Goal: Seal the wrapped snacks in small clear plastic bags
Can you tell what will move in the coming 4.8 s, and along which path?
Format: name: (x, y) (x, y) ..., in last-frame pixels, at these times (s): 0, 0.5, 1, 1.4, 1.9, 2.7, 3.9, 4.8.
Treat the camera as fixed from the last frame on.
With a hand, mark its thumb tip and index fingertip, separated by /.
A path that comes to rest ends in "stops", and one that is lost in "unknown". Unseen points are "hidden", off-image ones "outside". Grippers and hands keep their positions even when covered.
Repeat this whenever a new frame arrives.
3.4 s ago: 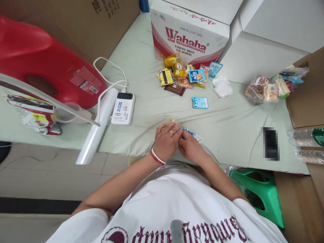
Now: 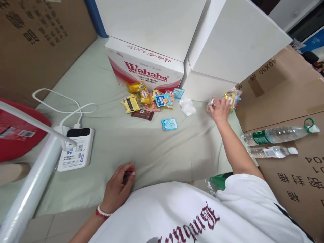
yellow snack in clear plastic: (230, 100) (235, 106) (229, 113) (189, 133) (177, 140) (173, 143) (173, 151) (178, 145)
blue cracker packet: hidden hidden (233, 116) (176, 148) (165, 152) (161, 160) (135, 129) (135, 129)
left hand: (134, 174)/(134, 168) (134, 174)/(135, 170) (134, 175)/(136, 172) (157, 149)/(163, 156) (161, 157)/(159, 150) (149, 164)/(150, 165) (150, 151)/(158, 144) (178, 153)/(171, 132)
right hand: (212, 105)/(216, 99) (231, 104)/(246, 99) (234, 116)/(232, 114) (185, 153)/(179, 147) (172, 155)/(167, 151) (172, 157)/(168, 155) (176, 157)/(171, 156) (181, 142)/(179, 126)

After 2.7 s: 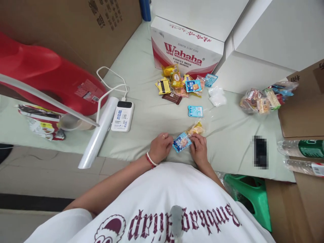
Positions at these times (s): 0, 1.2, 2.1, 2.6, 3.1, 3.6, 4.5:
yellow snack in clear plastic: (196, 129) (196, 135) (201, 131) (200, 128) (198, 131) (197, 133) (269, 93)
blue cracker packet: (182, 142) (164, 108) stops
left hand: (171, 142)/(172, 143) (174, 130)/(182, 126) (198, 140)/(196, 118) (197, 132)/(196, 119) (193, 131)/(191, 131) (195, 137)/(198, 126) (167, 140)/(165, 138)
right hand: (192, 142)/(189, 139) (197, 142)/(192, 140) (204, 130)/(205, 114) (202, 129)/(199, 116) (193, 140)/(195, 128) (201, 136)/(195, 134) (276, 90)/(275, 93)

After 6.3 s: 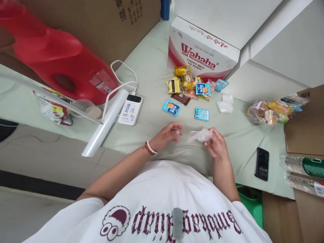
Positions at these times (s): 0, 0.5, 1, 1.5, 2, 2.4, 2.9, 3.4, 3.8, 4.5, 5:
clear plastic bag: (199, 136) (194, 138) (177, 124) (186, 124) (182, 125) (175, 129) (186, 137) (178, 136) (182, 139) (180, 134) (185, 134)
left hand: (181, 131)/(181, 130) (187, 136)/(183, 138) (169, 122)/(164, 125) (165, 126)/(165, 131) (172, 133)/(172, 136) (165, 129)/(162, 126) (176, 123)/(174, 128) (159, 122)/(160, 127) (168, 125)/(172, 126) (153, 122)/(152, 123) (171, 137)/(174, 123)
right hand: (211, 131)/(210, 133) (208, 129)/(209, 131) (196, 135)/(196, 136) (199, 128)/(199, 127) (184, 135)/(183, 128) (186, 132)/(186, 135) (204, 140)/(203, 138) (201, 125)/(202, 124) (193, 126)/(193, 125) (206, 128)/(206, 131) (200, 137)/(202, 135)

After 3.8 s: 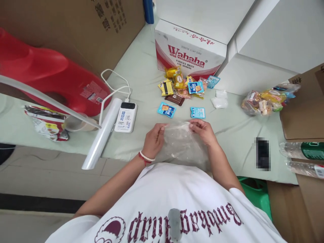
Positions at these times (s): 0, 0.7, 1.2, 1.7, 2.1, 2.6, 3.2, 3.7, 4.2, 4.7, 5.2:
blue cracker packet: (196, 87) (196, 87) (196, 87) (196, 87) (196, 89) (193, 95) stops
clear plastic bag: (180, 140) (178, 135) (182, 134) (183, 138) (183, 138) (183, 138) (183, 138) (183, 138) (183, 138) (182, 141) (182, 135)
pink snack packet: hidden hidden hidden hidden (197, 98) (178, 133) stops
pink snack packet: hidden hidden hidden hidden hidden hidden (187, 87) (177, 131) (177, 133) (182, 134) (182, 134)
left hand: (165, 128)/(169, 128) (150, 126)/(149, 127) (169, 139)/(171, 125) (168, 141)/(168, 129) (169, 141)/(166, 126) (170, 143)/(168, 128) (167, 138)/(165, 125) (163, 139)/(162, 126) (162, 139)/(160, 125) (161, 159)/(163, 149) (163, 158)/(167, 142)
right hand: (190, 126)/(189, 124) (203, 125)/(203, 128) (199, 135)/(200, 133) (190, 98)/(185, 93) (202, 99)/(200, 98) (187, 106)/(186, 108) (190, 88)/(189, 85) (179, 137)/(174, 124) (178, 140)/(173, 128) (198, 154)/(193, 152) (197, 132)/(197, 134)

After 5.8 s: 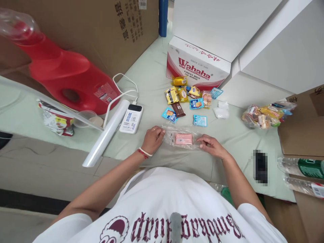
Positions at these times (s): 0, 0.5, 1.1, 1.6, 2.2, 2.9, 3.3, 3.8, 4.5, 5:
clear plastic bag: (182, 138) (181, 137) (181, 137) (189, 138) (190, 138) (193, 134) (239, 122) (235, 110) stops
pink snack packet: (183, 139) (184, 137) (183, 138) (184, 135) (189, 137) (194, 134) (239, 122) (235, 110) stops
pink snack packet: (184, 138) (184, 136) (183, 137) (184, 134) (189, 136) (194, 133) (239, 122) (235, 109) stops
clear plastic bag: hidden hidden hidden hidden (224, 105) (224, 105) (224, 105) (224, 105) (233, 104) (197, 138)
left hand: (164, 131)/(163, 137) (160, 130)/(159, 133) (165, 128)/(163, 129) (176, 133)/(178, 136) (183, 138)/(181, 130) (195, 138)/(194, 143) (189, 142)/(190, 143) (167, 151)/(167, 151) (161, 153)/(161, 153) (194, 136)/(190, 134)
right hand: (199, 147)/(196, 143) (196, 138)/(200, 144) (180, 129)/(177, 130) (183, 148)/(178, 144) (200, 139)/(200, 140) (190, 149)/(194, 134) (237, 123)/(242, 120) (235, 113)/(237, 116) (235, 104)/(234, 107) (201, 141)/(201, 144)

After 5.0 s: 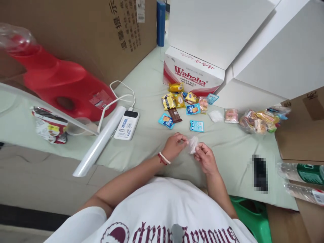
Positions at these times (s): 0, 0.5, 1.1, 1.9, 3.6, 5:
yellow snack in clear plastic: (266, 117) (266, 117) (266, 117) (266, 117) (266, 117) (279, 124)
clear plastic bag: (193, 144) (191, 143) (181, 147) (180, 153) (176, 150) (182, 148)
left hand: (190, 142)/(186, 140) (174, 136)/(169, 138) (165, 142)/(162, 145) (177, 153)/(173, 143) (155, 137)/(147, 128) (165, 150)/(169, 141)
right hand: (197, 147)/(197, 150) (203, 147)/(204, 149) (202, 152)/(195, 154) (185, 165)/(183, 166) (199, 148)/(199, 142) (262, 134)/(261, 134)

